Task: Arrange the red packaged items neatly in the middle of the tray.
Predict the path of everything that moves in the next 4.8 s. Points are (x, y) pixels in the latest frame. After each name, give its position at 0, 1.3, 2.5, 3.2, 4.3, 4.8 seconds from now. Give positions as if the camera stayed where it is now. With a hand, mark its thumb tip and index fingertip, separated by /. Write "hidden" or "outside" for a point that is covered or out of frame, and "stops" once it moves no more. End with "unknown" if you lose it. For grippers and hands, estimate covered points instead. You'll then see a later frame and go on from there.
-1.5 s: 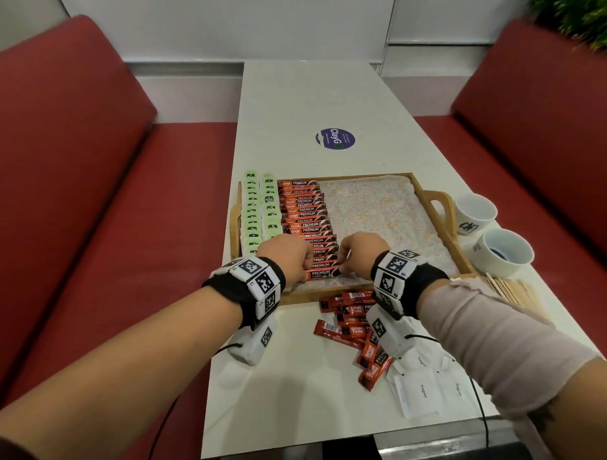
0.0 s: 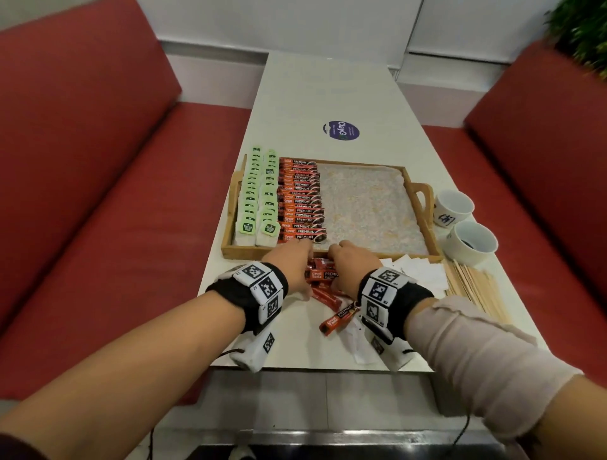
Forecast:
bunch of red coffee sachets: (322, 277) (288, 256) (269, 188) (251, 174) (257, 179) (271, 181)
left hand: (312, 298)/(311, 260) (286, 283)/(263, 256) (271, 202)/(281, 196) (267, 188)/(261, 179) (270, 189)/(266, 187) (281, 193)/(280, 190)
right hand: (331, 280)/(330, 254) (288, 262)/(287, 243) (271, 197)/(265, 187) (273, 189)/(270, 203) (301, 244)/(301, 238) (289, 197)/(303, 195)

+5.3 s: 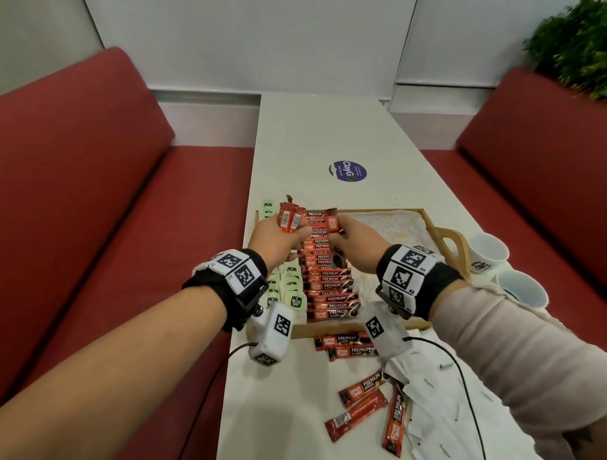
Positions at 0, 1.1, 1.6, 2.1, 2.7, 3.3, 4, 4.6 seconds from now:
bunch of red coffee sachets: (290, 217) (286, 180) (290, 186) (283, 184) (299, 192) (287, 175) (280, 183) (288, 183)
left hand: (309, 228)/(308, 223) (299, 190)/(296, 189) (307, 194)/(299, 196) (306, 188)/(297, 197) (313, 214)/(302, 207) (312, 195)/(295, 185) (297, 188)/(290, 194) (298, 180)/(308, 191)
right hand: (326, 233)/(322, 229) (323, 216)/(321, 216) (314, 192)/(312, 190) (314, 204)/(315, 202) (320, 194)/(321, 193) (313, 209)/(315, 203) (326, 228)/(320, 226) (292, 204)/(291, 206)

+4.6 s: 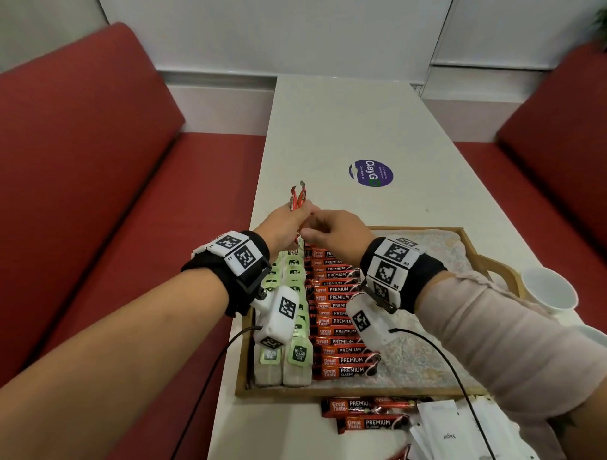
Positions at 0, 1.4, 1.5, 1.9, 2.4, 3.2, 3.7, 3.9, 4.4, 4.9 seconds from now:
bunch of red coffee sachets: (297, 200) (300, 222) (299, 221) (302, 218) (329, 243) (340, 239) (334, 258) (331, 266) (329, 270) hidden
left hand: (310, 198)/(322, 211) (319, 224)/(300, 227) (318, 221)/(298, 230) (304, 226)/(299, 226) (323, 248)/(322, 242) (341, 247)/(339, 238) (325, 254)/(318, 254) (318, 264)/(315, 262) (317, 269)/(313, 262) (349, 356)/(346, 347)
right hand: (300, 230)/(299, 231) (344, 258)/(347, 257) (341, 258)/(346, 257) (339, 252)/(343, 245) (337, 240)/(336, 243) (344, 227)/(347, 222) (345, 256)/(341, 253) (345, 266)/(344, 260) (343, 267)/(348, 260) (368, 340)/(367, 330)

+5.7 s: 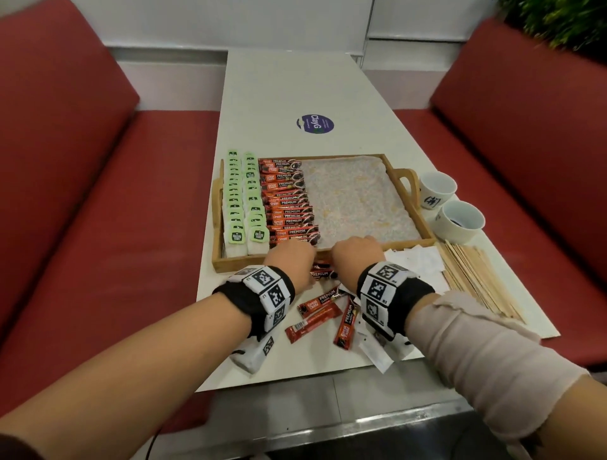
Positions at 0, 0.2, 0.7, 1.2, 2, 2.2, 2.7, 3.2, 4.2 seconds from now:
bunch of red coffee sachets: (322, 270) (318, 276) (302, 275) (292, 273) (245, 203) (237, 186) (242, 169) (253, 152) (267, 174)
left hand: (314, 277)/(309, 263) (305, 274)/(301, 264) (281, 283)/(281, 274) (273, 274)/(273, 264) (270, 224)/(254, 221) (264, 205)/(251, 196) (263, 179)/(250, 182) (268, 157)/(254, 167) (273, 186)/(272, 178)
right hand: (338, 258)/(337, 260) (331, 264)/(329, 266) (321, 264)/(314, 261) (309, 266)/(304, 264) (274, 224)/(273, 206) (282, 214)/(282, 204) (303, 190)/(302, 186) (297, 189)/(297, 186) (284, 179)/(283, 177)

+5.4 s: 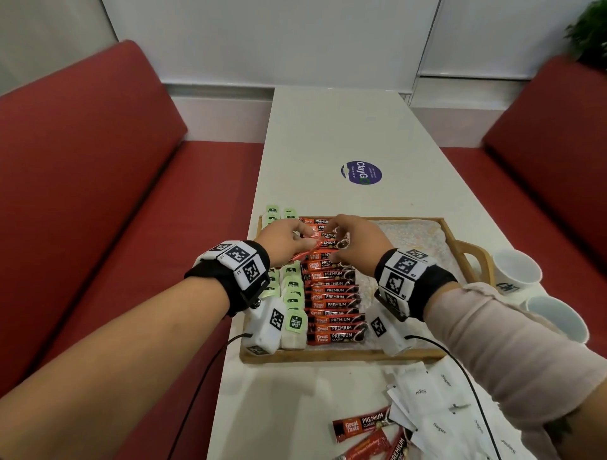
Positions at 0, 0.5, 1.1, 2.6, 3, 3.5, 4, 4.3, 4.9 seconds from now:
bunch of red coffee sachets: (315, 250) (325, 251) (331, 276) hidden hidden hidden hidden hidden hidden
bunch of three red coffee sachets: (369, 437) (369, 437) (369, 437) (369, 437) (359, 433) (337, 397) (332, 395) (329, 375) (303, 287)
left hand: (317, 239)/(314, 233) (316, 245)/(314, 251) (309, 275)/(317, 270) (355, 451)/(350, 397) outside/(348, 407) (335, 410)/(323, 389) (337, 410)/(324, 399) (332, 402)/(327, 392) (302, 298)/(308, 289)
right hand: (328, 258)/(324, 233) (329, 258)/(332, 252) (351, 276)/(352, 274) (380, 415)/(367, 372) outside/(364, 395) (351, 405)/(345, 379) (341, 393)/(344, 380) (330, 392)/(325, 371) (296, 319)/(302, 319)

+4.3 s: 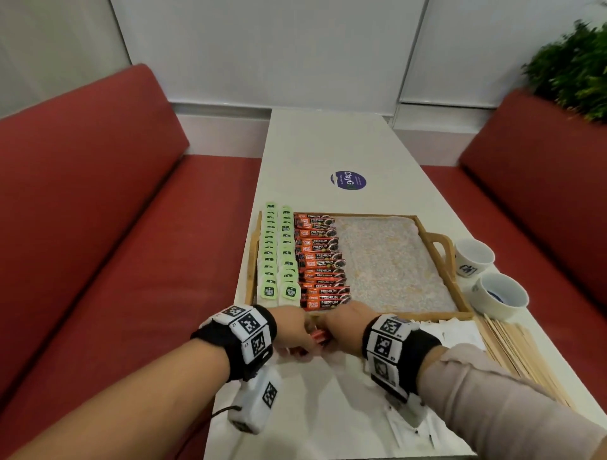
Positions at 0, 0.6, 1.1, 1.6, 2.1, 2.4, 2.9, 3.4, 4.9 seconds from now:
bunch of three red coffee sachets: (318, 338) (294, 260) (258, 251) (265, 244) (268, 244) (277, 244) (295, 230) hidden (325, 260)
left hand: (319, 349)/(315, 346) (296, 263)/(301, 258) (261, 229)/(265, 231) (274, 217)/(277, 226) (277, 223)/(280, 229) (279, 223)/(285, 227) (298, 221)/(301, 218) (285, 216)/(292, 220) (312, 254)/(313, 249)
right hand: (318, 344)/(314, 330) (291, 280)/(296, 280) (290, 252)/(300, 252) (323, 250)/(322, 251) (334, 268)/(333, 266) (329, 263)/(332, 261) (301, 249)/(305, 242) (338, 274)/(335, 270) (335, 267)/(335, 262)

